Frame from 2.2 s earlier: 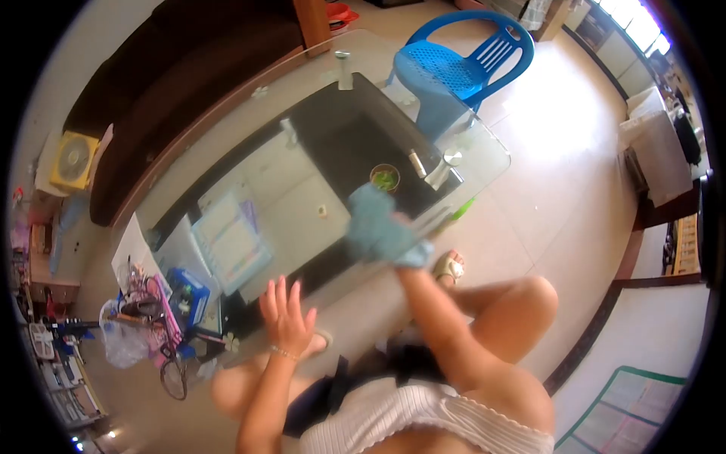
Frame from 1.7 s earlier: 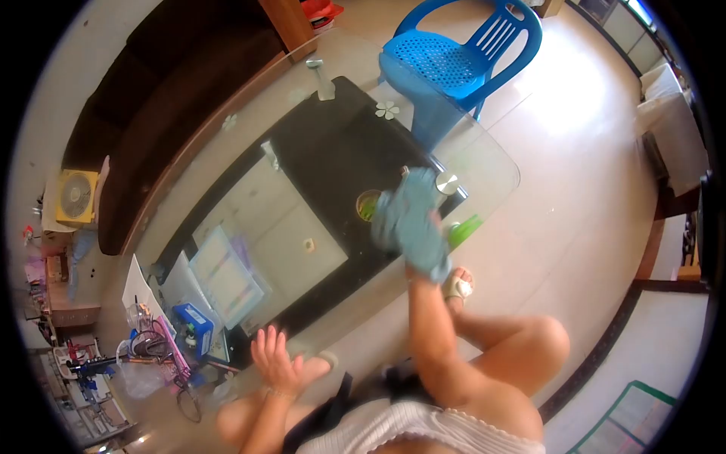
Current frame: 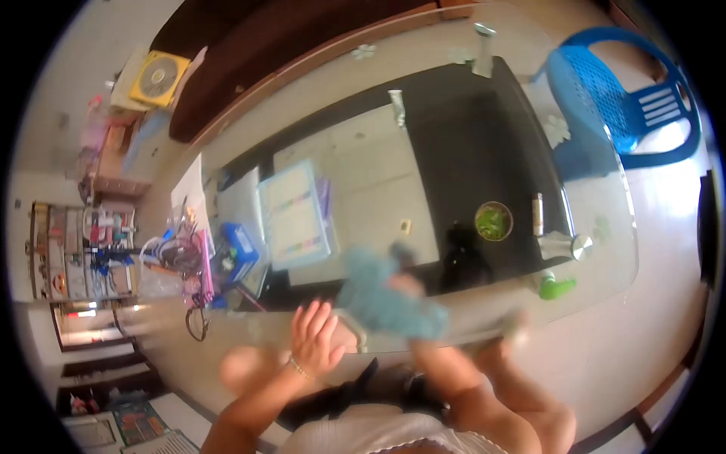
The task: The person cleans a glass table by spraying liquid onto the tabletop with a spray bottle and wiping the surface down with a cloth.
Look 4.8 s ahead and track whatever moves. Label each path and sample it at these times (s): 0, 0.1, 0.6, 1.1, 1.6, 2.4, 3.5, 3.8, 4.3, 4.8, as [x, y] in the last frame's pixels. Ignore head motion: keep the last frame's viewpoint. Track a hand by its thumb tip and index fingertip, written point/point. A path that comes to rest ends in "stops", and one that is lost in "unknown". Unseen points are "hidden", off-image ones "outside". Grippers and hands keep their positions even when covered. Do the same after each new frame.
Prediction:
blue-gray cleaning cloth: [386, 297] [449, 228] [343, 327] [421, 326] [606, 294] [626, 259] [623, 208] [641, 208] [659, 231] [567, 64]
blue plastic chair: [618, 108] [618, 108] [618, 108] [618, 108] [618, 108] [618, 108] [618, 108] [635, 108] [685, 131] [667, 89]
right hand: [402, 266]/[393, 257] [439, 212]/[440, 204] [369, 277]/[359, 264] [456, 308]/[444, 284] [627, 291]/[626, 265] [636, 245]/[622, 230] [635, 213]/[627, 216] [639, 194]/[632, 199] [648, 210]/[641, 219] [565, 79]/[560, 89]

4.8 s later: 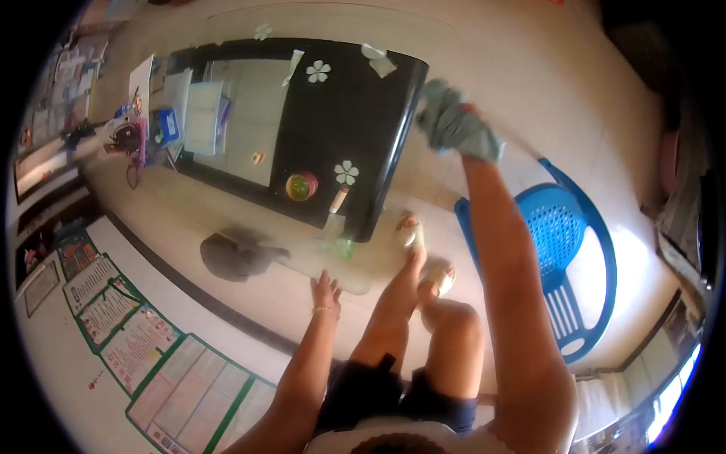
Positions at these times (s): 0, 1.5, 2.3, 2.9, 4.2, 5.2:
blue-gray cleaning cloth: [456, 123] [448, 59] [486, 50] [347, 249] [352, 236] [411, 133]
blue plastic chair: [552, 250] [511, 205] [501, 202] stops
left hand: [324, 271]/[310, 278] [503, 199]/[494, 199] [338, 299]/[330, 297] [337, 284]/[339, 278] [337, 287]/[338, 277] [326, 291]/[324, 284]
right hand: [430, 134]/[419, 137] [431, 74]/[422, 82] [469, 20]/[450, 16] [364, 258]/[348, 261] [373, 243]/[357, 254] [433, 128]/[409, 145]

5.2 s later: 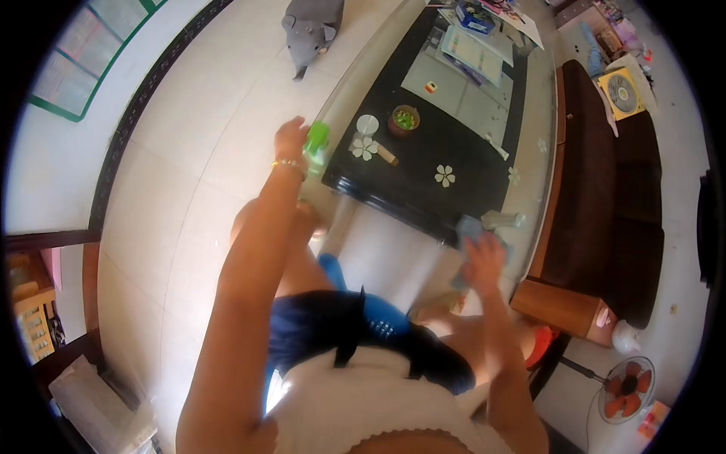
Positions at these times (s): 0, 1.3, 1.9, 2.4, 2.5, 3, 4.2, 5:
blue-gray cleaning cloth: [473, 241] [447, 241] [489, 285] [468, 284] [492, 290] [478, 292] [481, 291] [448, 204]
left hand: [302, 119]/[303, 118] [313, 119]/[308, 117] [312, 120]/[304, 115] [311, 123]/[303, 115] [312, 124]/[303, 115] [311, 125]/[301, 115] [311, 127]/[300, 115] [319, 127]/[308, 120]
right hand: [471, 259]/[467, 238] [444, 251]/[446, 235] [504, 281]/[502, 265] [492, 283]/[489, 264] [506, 285]/[503, 266] [493, 281]/[496, 278] [479, 288]/[494, 274] [414, 209]/[415, 195]

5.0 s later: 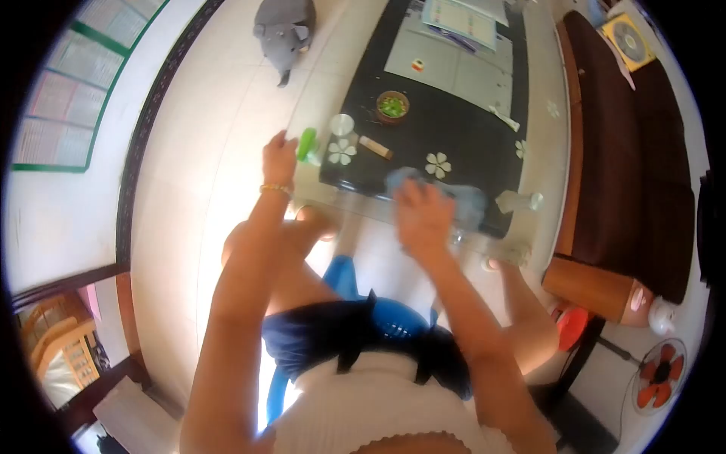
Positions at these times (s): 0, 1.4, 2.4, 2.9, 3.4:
blue-gray cleaning cloth: [442, 199] [337, 176] [379, 209] [403, 211] [384, 235]
right hand: [404, 210]/[403, 194] [300, 212]/[292, 202] [392, 193]/[377, 183] [397, 180]/[377, 171] [375, 208]/[353, 206]

